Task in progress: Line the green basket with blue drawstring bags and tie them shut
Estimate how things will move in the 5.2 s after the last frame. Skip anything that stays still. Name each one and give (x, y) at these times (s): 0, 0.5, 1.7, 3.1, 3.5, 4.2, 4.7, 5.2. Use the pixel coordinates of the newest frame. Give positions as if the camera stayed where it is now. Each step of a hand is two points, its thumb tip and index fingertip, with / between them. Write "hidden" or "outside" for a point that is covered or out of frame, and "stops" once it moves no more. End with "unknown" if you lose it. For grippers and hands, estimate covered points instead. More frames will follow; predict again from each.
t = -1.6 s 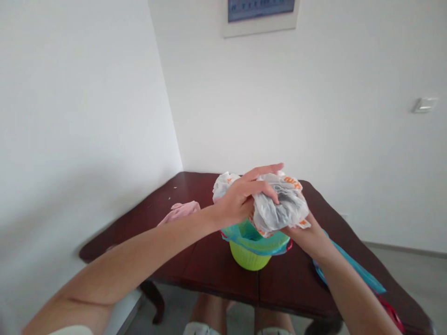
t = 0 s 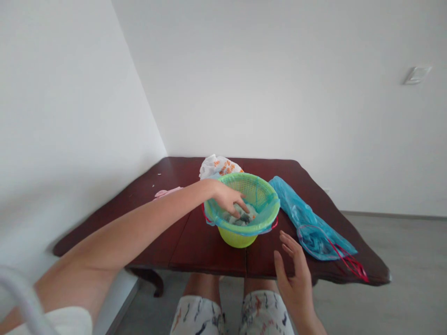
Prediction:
blue drawstring bag: (243, 212) (243, 212) (241, 211) (243, 209) (243, 212) (243, 205) (245, 200) (244, 198)
left hand: (238, 221)/(245, 215) (209, 222)/(204, 211) (209, 222)/(213, 225) (207, 201)/(207, 198) (212, 220)/(208, 209) (201, 198)/(200, 195) (201, 183)/(204, 181) (200, 175)/(204, 170)
right hand: (277, 254)/(280, 238) (271, 234)/(266, 226) (273, 229)/(269, 233) (275, 214)/(275, 218) (280, 219)/(283, 223) (280, 213)/(278, 211) (278, 200)/(276, 196) (280, 187)/(279, 177)

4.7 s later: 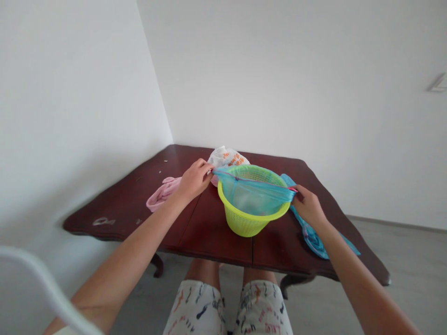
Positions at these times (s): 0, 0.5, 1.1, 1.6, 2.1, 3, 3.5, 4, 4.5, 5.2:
blue drawstring bag: (254, 194) (254, 191) (253, 191) (252, 187) (253, 185) (257, 205) (257, 206) (262, 206) (260, 211) (262, 204)
left hand: (213, 173)/(216, 171) (214, 165)/(217, 160) (218, 157)/(220, 152) (210, 144)/(212, 148) (201, 142)/(199, 153) (194, 183)/(189, 179) (196, 185)/(192, 182) (194, 184)/(190, 174) (205, 182)/(196, 165) (208, 175)/(199, 167)
right hand: (289, 196)/(286, 192) (294, 184)/(293, 174) (283, 179)/(286, 173) (283, 175)/(286, 167) (288, 178)/(292, 163) (308, 230)/(317, 228) (310, 232)/(315, 229) (334, 227)/(337, 214) (308, 229)/(308, 232) (312, 238)/(314, 217)

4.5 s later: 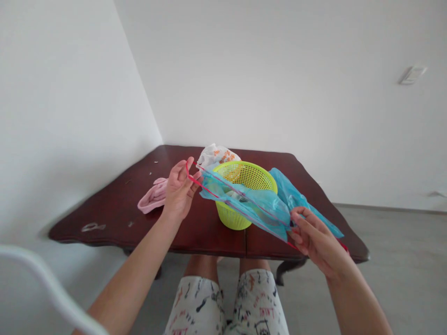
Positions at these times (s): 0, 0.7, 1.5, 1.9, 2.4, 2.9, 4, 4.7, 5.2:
blue drawstring bag: (248, 202) (248, 195) (243, 196) (242, 195) (229, 198) (225, 204) (227, 200) (249, 212) (246, 212)
left hand: (194, 178)/(185, 163) (196, 171)/(187, 164) (226, 182)/(212, 148) (204, 166)/(198, 160) (186, 169)/(184, 161) (168, 222)/(167, 215) (264, 194)/(261, 197) (253, 175)/(244, 196) (251, 177)/(242, 203)
right hand: (291, 215)/(293, 218) (293, 221)/(296, 203) (303, 193)/(267, 192) (328, 202)/(312, 224) (273, 229)/(268, 236) (267, 271)/(266, 285) (230, 195)/(228, 202) (245, 187)/(251, 180) (247, 185)/(249, 195)

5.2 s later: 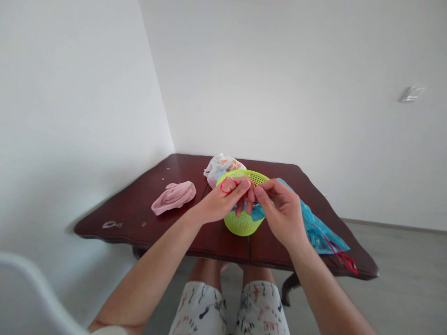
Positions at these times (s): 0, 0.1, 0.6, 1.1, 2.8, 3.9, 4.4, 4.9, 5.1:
blue drawstring bag: (252, 210) (254, 206) (250, 196) (250, 220) (249, 192) (266, 140) (264, 167) (269, 170) (269, 170)
left hand: (257, 181)/(249, 203) (254, 178)/(249, 202) (248, 172)/(247, 191) (262, 205)/(278, 202) (221, 194)/(223, 184) (210, 202)/(212, 209) (210, 203)/(211, 211) (205, 201)/(207, 208) (197, 199)/(197, 197)
right hand: (254, 187)/(254, 197) (260, 187)/(261, 197) (256, 205)/(250, 200) (248, 192)/(241, 202) (253, 190)/(254, 190) (260, 142)/(264, 127) (257, 168)/(260, 169) unknown

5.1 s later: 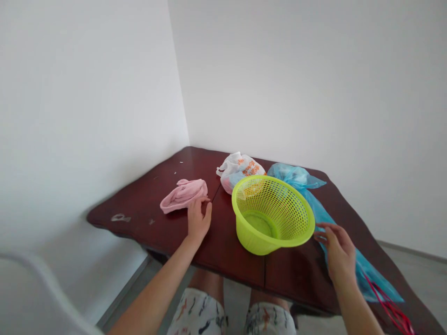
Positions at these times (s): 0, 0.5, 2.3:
pink cloth: (184, 195) (190, 197) (258, 217)
green plastic basket: (271, 214) (271, 214) (263, 218)
left hand: (207, 202)/(207, 200) (191, 207)/(186, 197) (261, 235)/(238, 207)
right hand: (323, 226)/(321, 227) (334, 285)/(329, 283) (260, 224)/(260, 212)

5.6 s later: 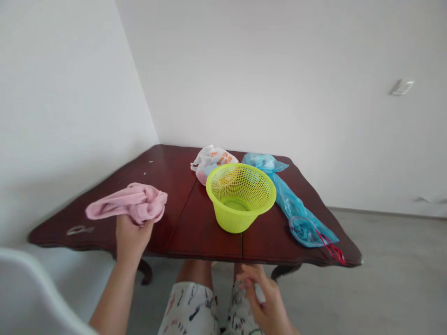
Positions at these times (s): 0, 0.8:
pink cloth: (152, 220) (157, 203)
right hand: (248, 287)/(243, 268) (316, 226)/(316, 225)

